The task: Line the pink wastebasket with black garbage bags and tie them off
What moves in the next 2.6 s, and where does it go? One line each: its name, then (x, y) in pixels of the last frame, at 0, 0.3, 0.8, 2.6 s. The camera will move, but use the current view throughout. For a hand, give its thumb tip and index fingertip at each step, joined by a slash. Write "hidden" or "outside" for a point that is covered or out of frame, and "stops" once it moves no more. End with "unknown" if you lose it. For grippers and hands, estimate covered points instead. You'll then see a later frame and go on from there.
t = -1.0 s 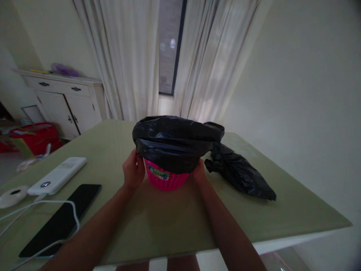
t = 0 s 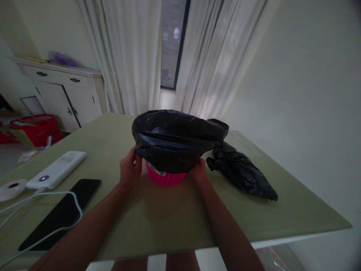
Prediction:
black garbage bag: (177, 140) (177, 141) (175, 143) (172, 149)
left hand: (139, 154)/(141, 147) (141, 155)/(143, 148) (143, 158)/(145, 149) (142, 165)/(147, 160)

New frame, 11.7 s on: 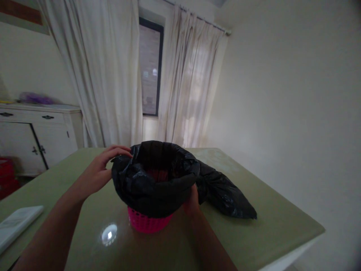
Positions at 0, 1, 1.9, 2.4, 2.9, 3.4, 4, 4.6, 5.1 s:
pink plastic wastebasket: (151, 211) (141, 194) (137, 191) (131, 198) (100, 212) (88, 213) (86, 196) stops
black garbage bag: (156, 179) (151, 171) (151, 170) (153, 173) (152, 173) (144, 171) (146, 161) (146, 160) (147, 152)
left hand: (126, 164)/(128, 158) (123, 156)/(126, 158) (126, 158)/(125, 152) (130, 161)/(135, 156) (128, 168)/(138, 153) (126, 168)/(134, 149) (113, 150)/(111, 145) (119, 148)/(121, 147) (124, 154)/(122, 155)
right hand: (185, 178)/(182, 174) (182, 179)/(180, 173) (177, 184)/(177, 174) (177, 182)/(178, 175) (194, 158)/(193, 149) (174, 159)/(173, 152) (183, 165)/(183, 159) (181, 134)/(185, 141) (183, 111)/(187, 119)

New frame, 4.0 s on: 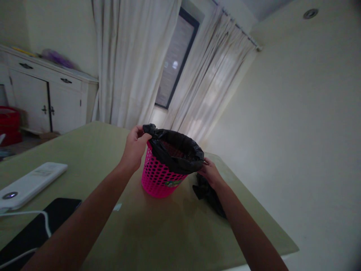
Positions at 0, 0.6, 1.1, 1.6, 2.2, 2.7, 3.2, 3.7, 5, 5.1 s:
black garbage bag: (177, 152) (182, 153) (187, 146) (190, 133) (155, 79) (116, 114) (103, 136) (109, 138) (126, 149) (126, 149)
black garbage bag: (209, 195) (209, 195) (209, 195) (209, 195) (209, 195) (209, 195) (221, 201) (226, 203) (230, 163) (219, 177)
left hand: (152, 135)/(149, 130) (157, 134)/(156, 134) (159, 141)/(156, 141) (161, 140)/(158, 142) (133, 124)/(125, 127) (121, 133)/(119, 137) (123, 138)/(123, 140) (134, 142)/(134, 138) (188, 133)/(181, 125) (192, 135)/(184, 136)
right hand: (198, 164)/(197, 159) (206, 137)/(206, 144) (215, 117)/(214, 125) (219, 84)/(212, 96) (195, 19)/(188, 33) (198, 100)/(197, 104) (211, 192)/(206, 176) (218, 207)/(213, 187) (208, 127)/(205, 125) (198, 139)/(196, 136)

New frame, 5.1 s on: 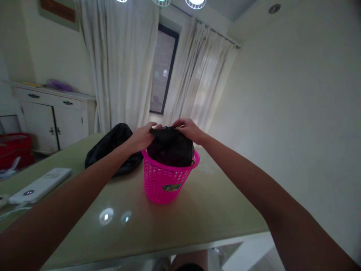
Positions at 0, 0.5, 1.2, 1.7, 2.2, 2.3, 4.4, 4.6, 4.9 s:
black garbage bag: (170, 147) (173, 150) (181, 156) (178, 155) (177, 151) (178, 150) (172, 152) (171, 152) (168, 151)
left hand: (162, 126)/(162, 129) (160, 133)/(158, 136) (178, 144)/(173, 140) (163, 144)/(164, 140) (160, 134)/(155, 133) (164, 135)/(164, 129) unknown
right hand: (173, 130)/(172, 128) (178, 145)/(178, 143) (174, 146)/(173, 145) (186, 149)/(179, 146) (192, 144)/(190, 142) (185, 145)/(185, 137) (185, 154)/(184, 154) (185, 159)/(183, 157) (186, 162)/(183, 162)

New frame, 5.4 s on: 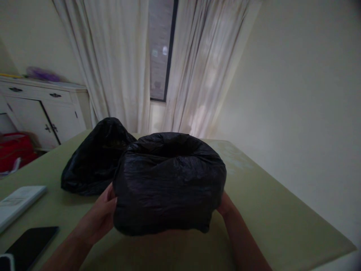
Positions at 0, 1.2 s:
black garbage bag: (169, 183) (175, 176)
left hand: (125, 194)/(131, 174) (142, 186)/(137, 170)

